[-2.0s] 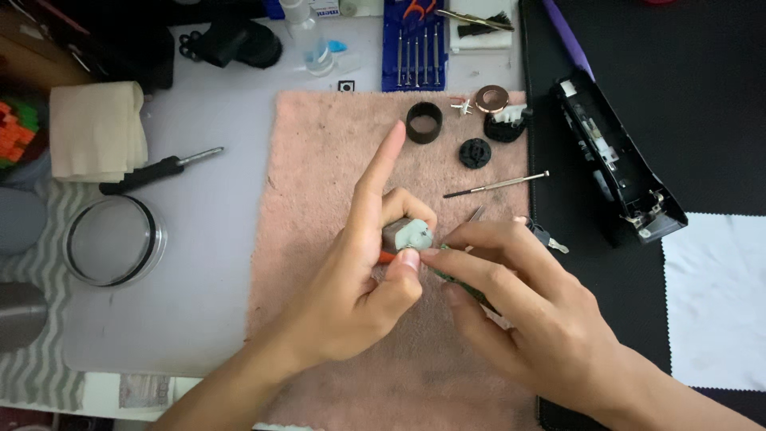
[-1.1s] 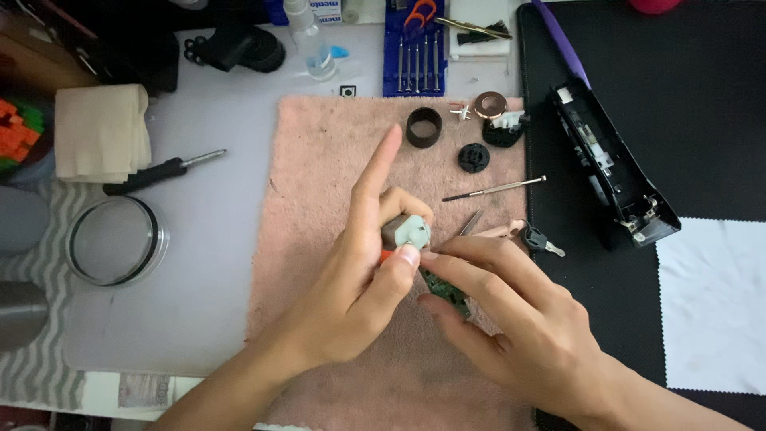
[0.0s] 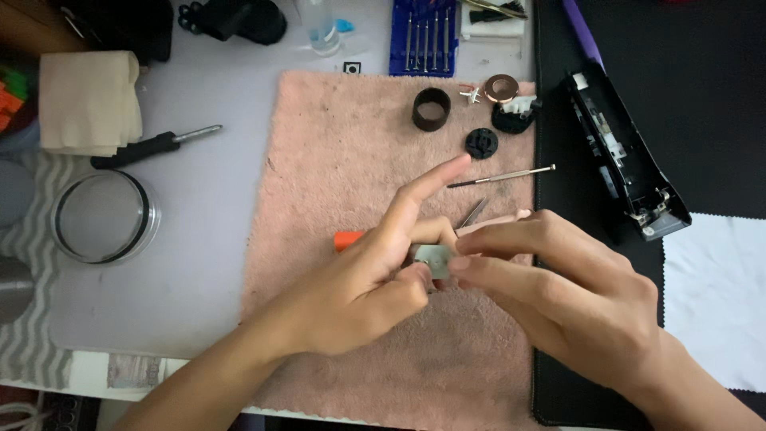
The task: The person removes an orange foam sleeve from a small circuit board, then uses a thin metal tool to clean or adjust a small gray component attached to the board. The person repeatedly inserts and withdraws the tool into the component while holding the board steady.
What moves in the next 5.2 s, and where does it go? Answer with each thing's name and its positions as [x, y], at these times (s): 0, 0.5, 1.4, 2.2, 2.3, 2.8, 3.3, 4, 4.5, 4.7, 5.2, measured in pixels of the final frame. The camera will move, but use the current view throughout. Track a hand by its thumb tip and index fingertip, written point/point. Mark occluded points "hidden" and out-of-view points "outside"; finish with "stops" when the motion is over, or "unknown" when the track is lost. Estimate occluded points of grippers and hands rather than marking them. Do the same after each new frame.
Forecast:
small gray motor with attached green circuit board: [432, 261] [435, 262] [434, 267] [436, 264] [436, 266] [437, 270] [433, 254] [443, 278] [447, 279] stops
left hand: [421, 277]/[466, 159] [428, 278]/[470, 158] [432, 269]/[473, 169] [439, 256]/[465, 168] [431, 265]/[470, 170] [428, 262]/[478, 177] [424, 246]/[458, 161] [441, 270]/[473, 188] [441, 281]/[477, 197] [442, 277]/[479, 197] [446, 279]/[484, 199]
right hand: [464, 276]/[455, 262] [475, 280]/[449, 278] [468, 247]/[465, 243] [476, 244]/[463, 240] [488, 248]/[465, 240] [461, 235]/[467, 245] [465, 243]/[463, 246] [487, 258]/[460, 262] [499, 286]/[463, 264] [489, 289]/[462, 266] [467, 286]/[468, 271]

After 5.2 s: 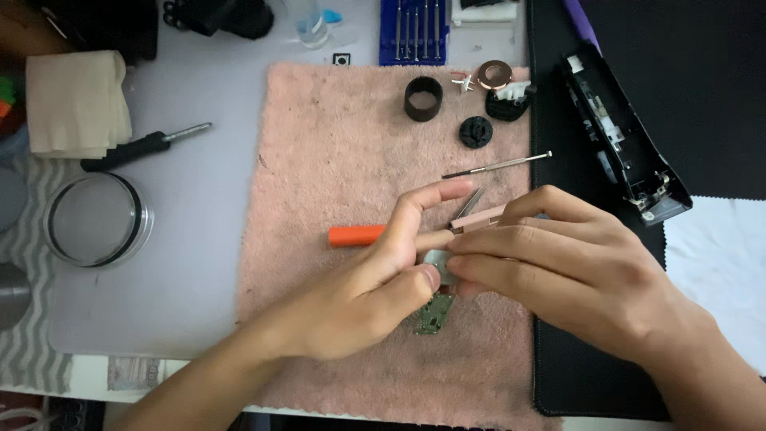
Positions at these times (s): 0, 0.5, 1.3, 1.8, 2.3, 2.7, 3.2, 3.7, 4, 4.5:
small gray motor with attached green circuit board: [438, 275] [428, 255] [432, 247] [434, 253] [398, 250] [389, 257] [398, 248] [381, 250] [402, 292] [396, 285]
gold metal tweezers: hidden outside outside outside outside outside outside [532, 57] [590, 259] [559, 235]
left hand: [434, 271]/[473, 188] [419, 267]/[450, 155] [436, 264]/[452, 161] [428, 264]/[460, 165] [389, 239]/[418, 141] [376, 254]/[415, 138] [389, 245]/[428, 145] [369, 240]/[415, 136] [385, 280]/[469, 200] [390, 258]/[471, 211]
right hand: [457, 278]/[457, 262] [455, 269]/[458, 252] [474, 250]/[464, 253] [515, 210]/[509, 200] outside outside [464, 7]/outside [476, 84]/[482, 59] [561, 291]/[551, 263] [505, 263]/[465, 253]

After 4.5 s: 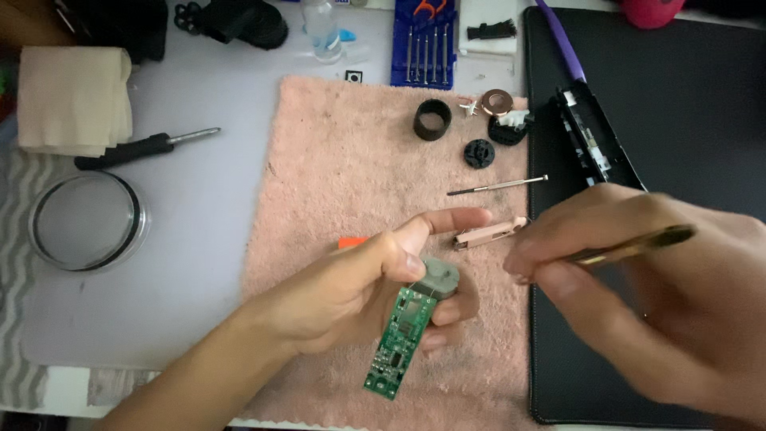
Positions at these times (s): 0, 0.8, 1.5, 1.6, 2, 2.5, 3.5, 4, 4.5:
small gray motor with attached green circuit board: [425, 297] [429, 276] [429, 251] [424, 249] [425, 246] [423, 252] [445, 274] [455, 285] [443, 290]
gold metal tweezers: [608, 254] [485, 330] [502, 276] [513, 285] [492, 313] [460, 299] [545, 241] [586, 253] [611, 260]
left hand: [423, 270]/[494, 229] [427, 254]/[450, 206] [442, 274]/[427, 168] [438, 275]/[424, 169] [436, 273]/[424, 166] [444, 278]/[439, 166] [501, 355]/[517, 259] [452, 319]/[488, 212] [432, 285]/[465, 170]
right hand: [537, 278]/[501, 267] [458, 271]/[452, 255] [462, 245]/[470, 248] [464, 247]/[462, 249] [464, 256]/[464, 235] [469, 249]/[456, 249] [482, 292]/[558, 306] [514, 268]/[495, 281] [591, 269]/[567, 264]

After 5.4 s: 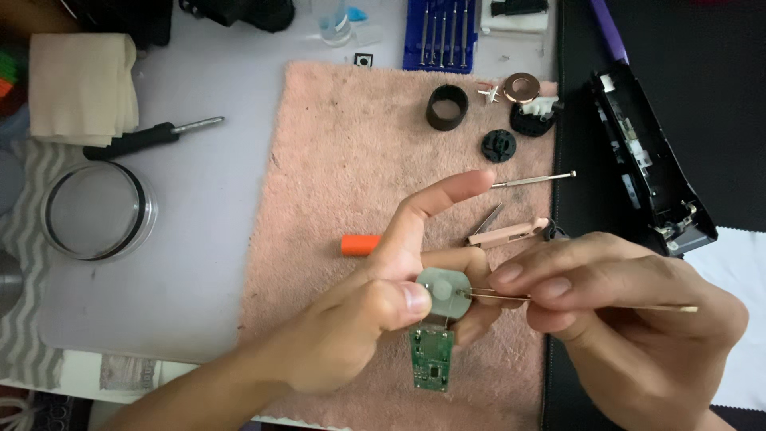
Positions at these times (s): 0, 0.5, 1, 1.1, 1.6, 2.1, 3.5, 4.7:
small gray motor with attached green circuit board: [440, 306] [454, 315] [447, 305] [449, 305] [449, 306] [446, 312] [443, 302] [451, 311]
gold metal tweezers: [580, 302] [572, 283] [584, 287] [589, 295] [596, 316] [587, 320] [587, 318] [556, 288]
left hand: [428, 306]/[493, 182] [437, 321]/[503, 199] [426, 324]/[487, 186] [429, 318]/[488, 185] [440, 325]/[479, 205] [459, 343]/[519, 246] [437, 332]/[474, 204] [446, 343]/[501, 222]
right hand: [531, 310]/[546, 294] [542, 300]/[536, 277] [560, 305]/[553, 276] [562, 308]/[557, 289] [546, 317]/[551, 303] [544, 314]/[542, 307] [564, 319]/[554, 297] [556, 291]/[539, 282]

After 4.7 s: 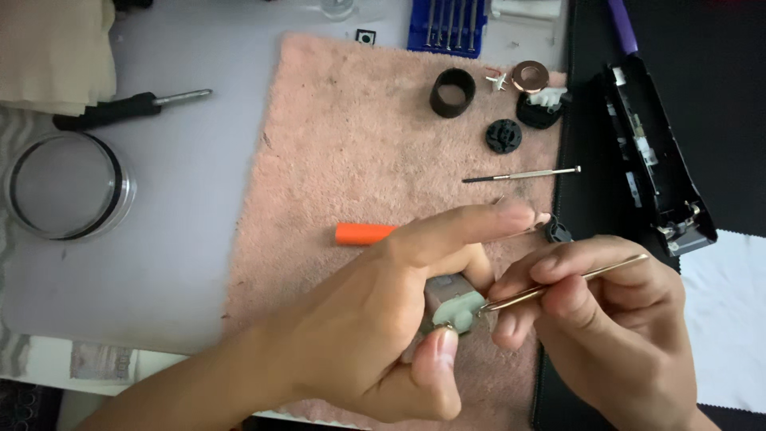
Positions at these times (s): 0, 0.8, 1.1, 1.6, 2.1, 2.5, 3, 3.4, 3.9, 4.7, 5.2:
small gray motor with attached green circuit board: [454, 305] [456, 288] [456, 289] [458, 320] [459, 324] [474, 333] [462, 290] [451, 272] [459, 316] [455, 329] [456, 334]
gold metal tweezers: [563, 284] [611, 235] [608, 269] [595, 301] [590, 300] [602, 308] [566, 259] [562, 239] [607, 314] [596, 325] [595, 319]
left hand: [447, 338]/[512, 213] [447, 313]/[495, 193] [444, 304]/[500, 175] [462, 305]/[529, 208] [465, 313]/[533, 218] [488, 320]/[544, 228] [451, 330]/[525, 207] [436, 306]/[508, 200] [448, 303]/[517, 210] [440, 320]/[526, 220] [446, 333]/[544, 239]
right hand: [562, 287]/[545, 278] [602, 235]/[585, 225] [585, 283]/[573, 273] [575, 311]/[573, 311] [565, 309]/[555, 307] [578, 317]/[581, 309] [552, 266]/[530, 242] [554, 245]/[531, 226] [582, 321]/[582, 306] [571, 338]/[562, 302] [582, 330]/[561, 316]

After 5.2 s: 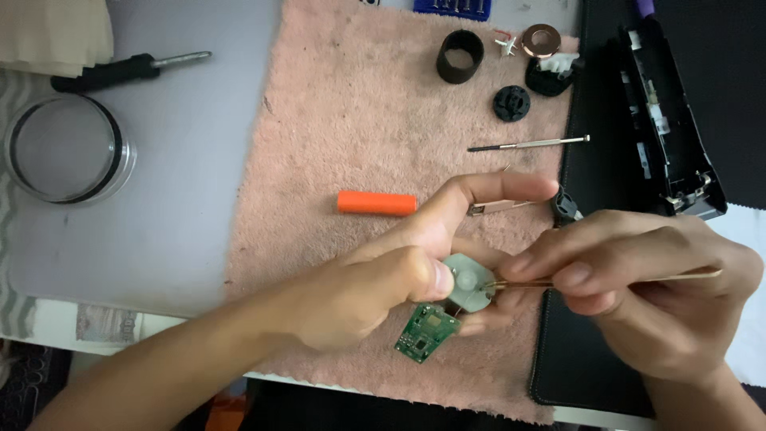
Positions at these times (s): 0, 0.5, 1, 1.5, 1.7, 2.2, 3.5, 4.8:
small gray motor with attached green circuit board: [458, 293] [451, 271] [450, 271] [452, 271] [455, 275] [470, 277] [457, 283] [463, 299]
gold metal tweezers: [601, 280] [631, 265] [601, 271] [593, 270] [592, 275] [624, 275] [626, 288] [623, 298]
left hand: [448, 288]/[552, 200] [438, 267]/[529, 155] [442, 266]/[528, 160] [440, 257]/[520, 163] [448, 257]/[525, 168] [475, 273]/[535, 157] [462, 265]/[549, 171] [453, 287]/[561, 198]
right hand: [587, 292]/[566, 278] [616, 275]/[594, 263] [583, 283]/[567, 268] [570, 280]/[558, 270] [569, 284]/[557, 274] [602, 289]/[587, 257] [595, 302]/[595, 272] [584, 287]/[582, 277]

